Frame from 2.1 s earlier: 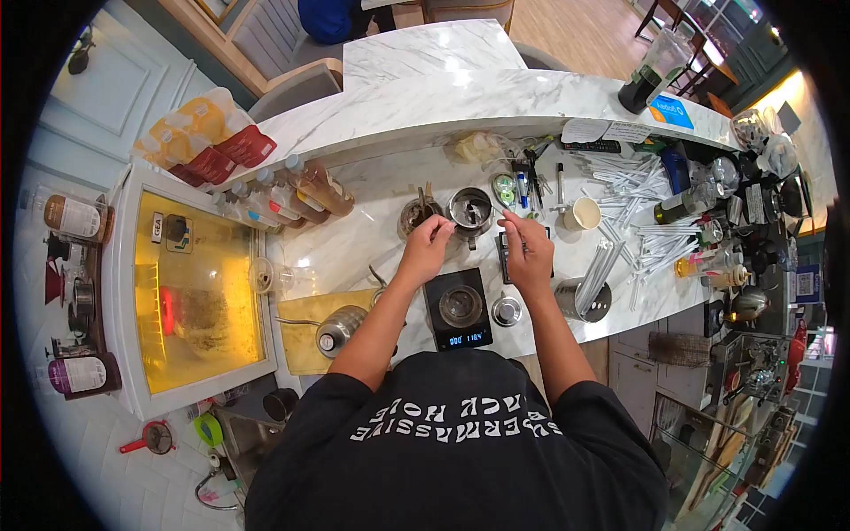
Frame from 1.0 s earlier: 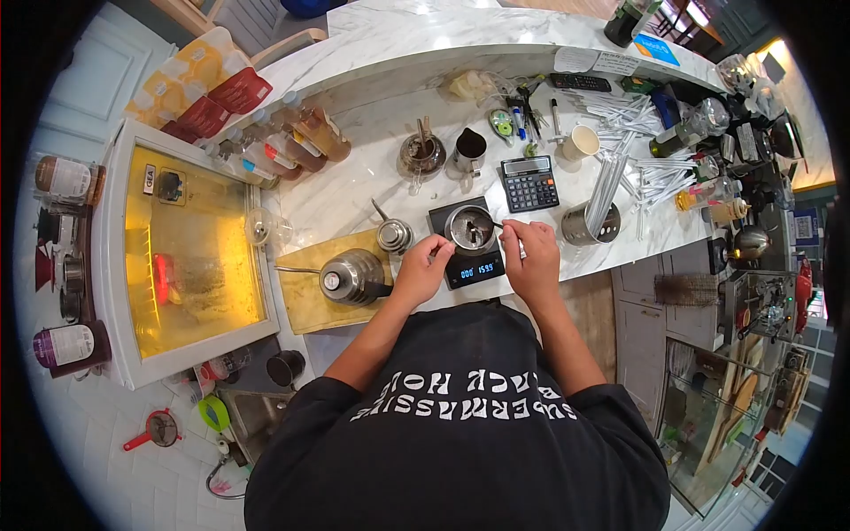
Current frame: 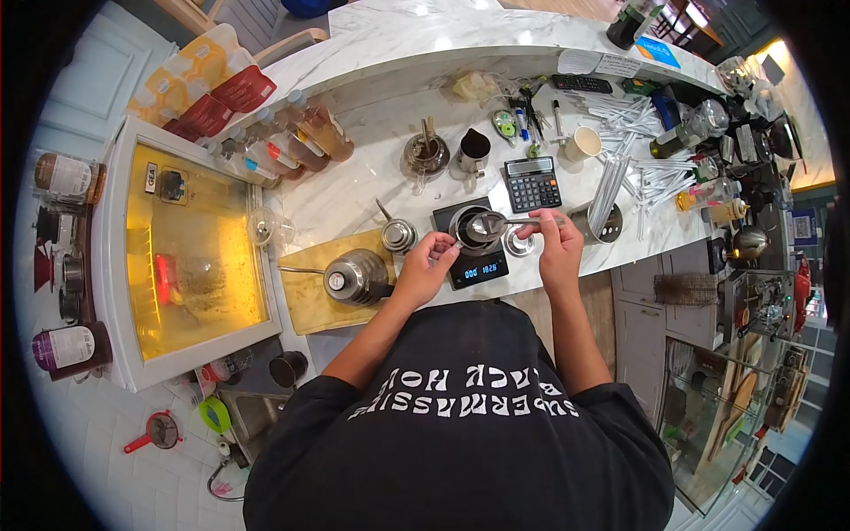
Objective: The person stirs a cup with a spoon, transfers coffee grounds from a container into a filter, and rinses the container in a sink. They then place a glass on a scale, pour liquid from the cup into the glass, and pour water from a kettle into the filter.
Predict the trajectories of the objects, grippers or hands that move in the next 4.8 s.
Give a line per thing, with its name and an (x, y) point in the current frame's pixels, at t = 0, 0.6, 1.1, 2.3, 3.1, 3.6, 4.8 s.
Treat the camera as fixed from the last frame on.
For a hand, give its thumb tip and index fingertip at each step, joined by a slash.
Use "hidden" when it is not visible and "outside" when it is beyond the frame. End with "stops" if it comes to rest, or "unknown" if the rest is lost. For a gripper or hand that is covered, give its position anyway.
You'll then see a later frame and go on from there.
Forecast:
metal spoon: (514, 222) (528, 209) (501, 223) (503, 220) (507, 149) (487, 138) hidden
glass teapot with coffee grounds: (426, 154) (426, 154) (426, 154) (426, 154) (426, 154) (426, 154) (406, 165)
left hand: (456, 248)/(451, 242) (454, 246)/(450, 238) (453, 247)/(449, 240) (454, 252)/(452, 245) (431, 207)/(423, 195) (434, 177)/(413, 179) (387, 194)/(394, 211)
right hand: (545, 209)/(529, 211) (570, 199)/(551, 197) (530, 209)/(517, 212) (521, 219)/(516, 217) (526, 146)/(518, 144) (477, 138)/(482, 134) (520, 195)/(528, 173)

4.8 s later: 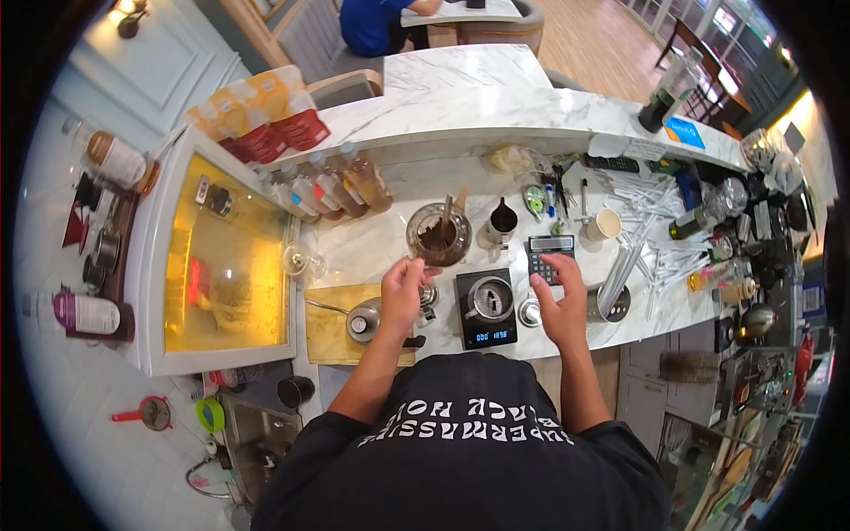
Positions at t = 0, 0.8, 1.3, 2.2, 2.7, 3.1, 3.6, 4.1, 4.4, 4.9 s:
metal spoon: hidden (413, 368) (407, 377) (456, 364) (491, 327) (500, 297) (535, 279) (532, 289) (499, 331) (485, 346)
glass teapot with coffee grounds: (438, 234) (401, 314) (400, 325) (430, 315) (451, 303) (447, 283) (436, 280) (441, 283) (455, 299) (452, 311)
left hand: (418, 258)/(422, 273) (381, 357)/(379, 362) (381, 372)/(380, 372) (415, 365)/(408, 368) (443, 349)/(436, 353) (443, 325)/(440, 330) (432, 315)/(432, 319) (434, 320)/(433, 324) (443, 339)/(438, 345) (440, 352)/(435, 358)
right hand: (534, 276)/(544, 257) (417, 371)/(406, 367) (430, 380)/(419, 382) (472, 367)/(469, 366) (503, 322)/(489, 315) (518, 291)/(505, 285) (552, 275)/(542, 270) (548, 301)/(544, 295) (526, 340)/(522, 336) (502, 353)/(495, 347)

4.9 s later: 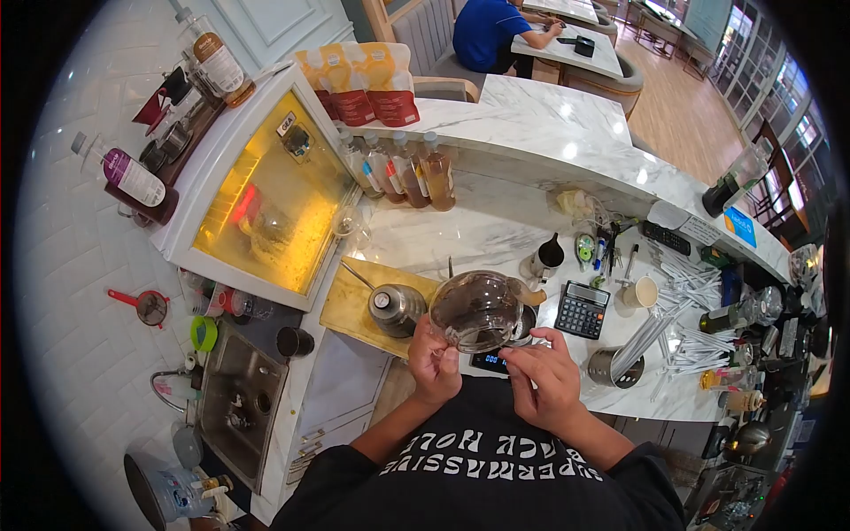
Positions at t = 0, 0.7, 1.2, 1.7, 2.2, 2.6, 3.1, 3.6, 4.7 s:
metal spoon: (497, 348) (517, 331) (529, 316) (555, 322) (549, 319) (507, 332) (499, 347) (516, 350) (556, 336)
glass teapot with coffee grounds: (477, 309) (489, 304) (486, 292) (475, 293) (472, 294) (483, 304) (482, 313) (490, 316) (467, 309)
left hand: (451, 343)/(444, 348) (468, 336)/(461, 336) (468, 322)/(465, 325) (459, 323)/(456, 328) (454, 325)/(451, 329) (458, 336)/(451, 341) (462, 345)/(452, 348) (470, 349)/(461, 347) (447, 341)/(447, 343)
right hand: (509, 362)/(506, 350) (526, 331)/(515, 323) (548, 318)/(538, 311) (568, 329)/(564, 321) (560, 338)/(557, 324) (521, 355)/(519, 343) (513, 365)/(509, 350) (516, 356)/(512, 343) (572, 345)/(567, 335)

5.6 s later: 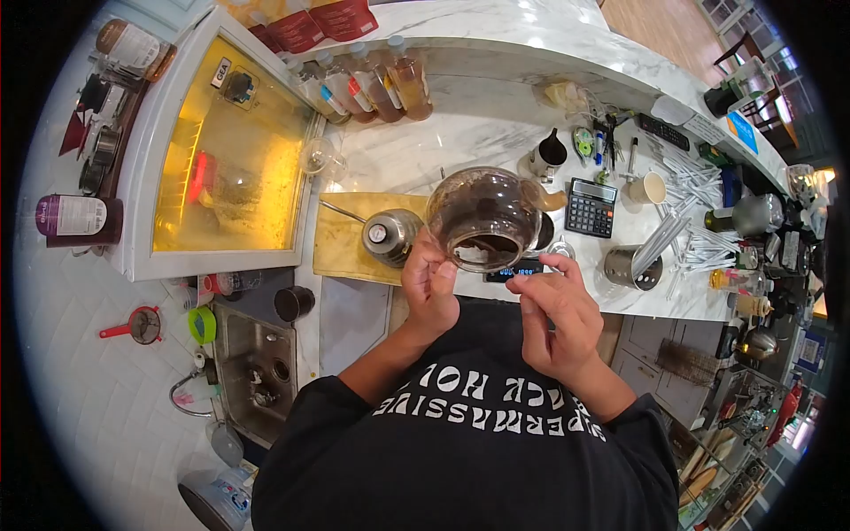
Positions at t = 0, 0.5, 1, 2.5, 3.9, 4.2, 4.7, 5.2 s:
metal spoon: (499, 267) (489, 274) (490, 271) (588, 249) (496, 266) (496, 262) (498, 259) (533, 253)
glass teapot with coffee grounds: (485, 218) (483, 224) (480, 220) (477, 194) (474, 220) (478, 214) (478, 215) (492, 214)
left hand: (444, 258)/(444, 254) (447, 263)/(444, 266) (447, 260)/(443, 262) (456, 226)/(452, 233) (444, 258)/(437, 260) (451, 257)/(441, 258) (454, 261)/(441, 257) (467, 255)/(456, 253)
right hand: (520, 293)/(516, 279) (509, 295)/(502, 280) (506, 296)/(502, 281) (609, 257)/(599, 245) (514, 293)/(505, 276) (514, 290)/(506, 268) (516, 284)/(511, 267) (546, 253)/(528, 240)

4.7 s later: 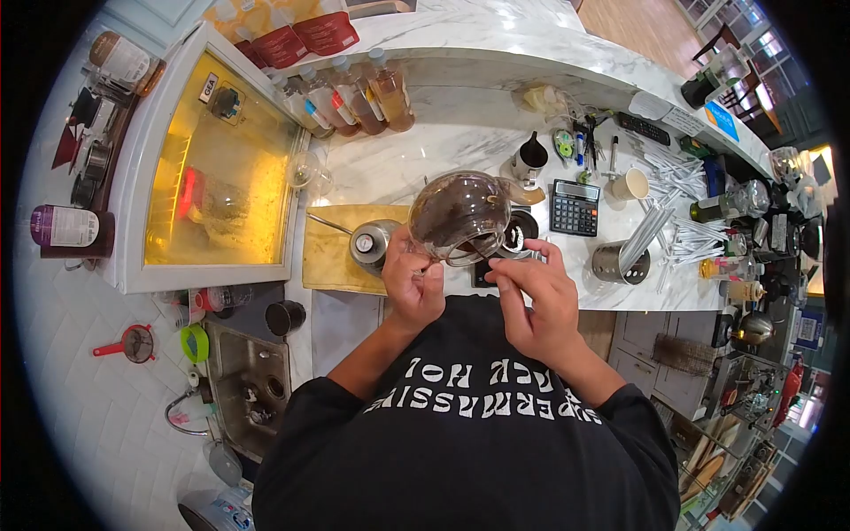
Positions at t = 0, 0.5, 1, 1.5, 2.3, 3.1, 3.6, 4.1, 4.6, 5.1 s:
metal spoon: (482, 256) (517, 250) (537, 246) (562, 241) (520, 262) (481, 267) (485, 271) (511, 244) (500, 217) (479, 230)
glass teapot with coffee grounds: (461, 216) (474, 215) (474, 206) (476, 205) (469, 209) (469, 224) (476, 228) (473, 186) (452, 139) (448, 151)
left hand: (440, 262)/(426, 260) (453, 257)/(442, 256) (450, 246)/(443, 246) (451, 239)/(443, 234) (442, 249)/(433, 245) (442, 268)/(425, 261) (452, 272)/(433, 261) (446, 247)/(424, 233) (419, 235)/(393, 209) (427, 237)/(407, 222)
right hand: (502, 280)/(495, 263) (530, 248)/(511, 237) (568, 251)/(551, 239) (576, 249)/(573, 240) (534, 277)/(534, 262) (496, 297)/(489, 277) (500, 296)/(492, 279) (533, 275)/(524, 259) (545, 276)/(519, 250) (519, 276)/(497, 256)

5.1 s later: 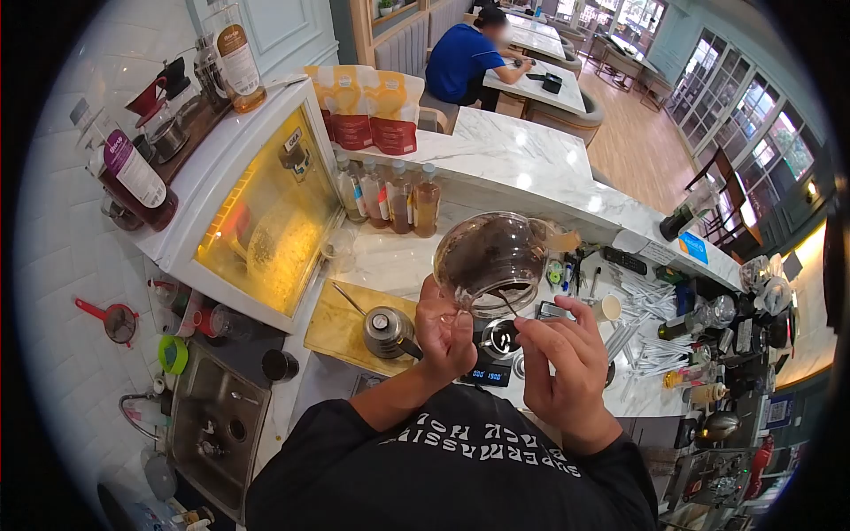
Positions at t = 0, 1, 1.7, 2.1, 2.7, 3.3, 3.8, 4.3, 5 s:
metal spoon: (510, 307) (536, 344) (539, 320) (552, 333) (525, 345) (550, 329) (539, 335) (539, 346) (555, 332)
glass teapot with coffee grounds: (490, 263) (508, 295) (510, 286) (476, 275) (477, 280) (498, 300) (503, 309) (509, 319) (528, 315)
left hand: (465, 314)/(453, 302) (483, 334)/(472, 322) (488, 312)/(483, 311) (459, 300)/(457, 300) (460, 304)/(456, 304) (478, 330)/(472, 328) (490, 347)/(475, 341) (495, 355)/(481, 347) (513, 343)/(505, 339)
right hand: (525, 337)/(521, 318) (534, 353)/(531, 337) (554, 326)/(547, 319) (567, 340)/(561, 333) (527, 357)/(528, 345) (564, 343)/(564, 334) (548, 349)/(549, 340) (549, 358)/(548, 352) (569, 333)/(559, 326)

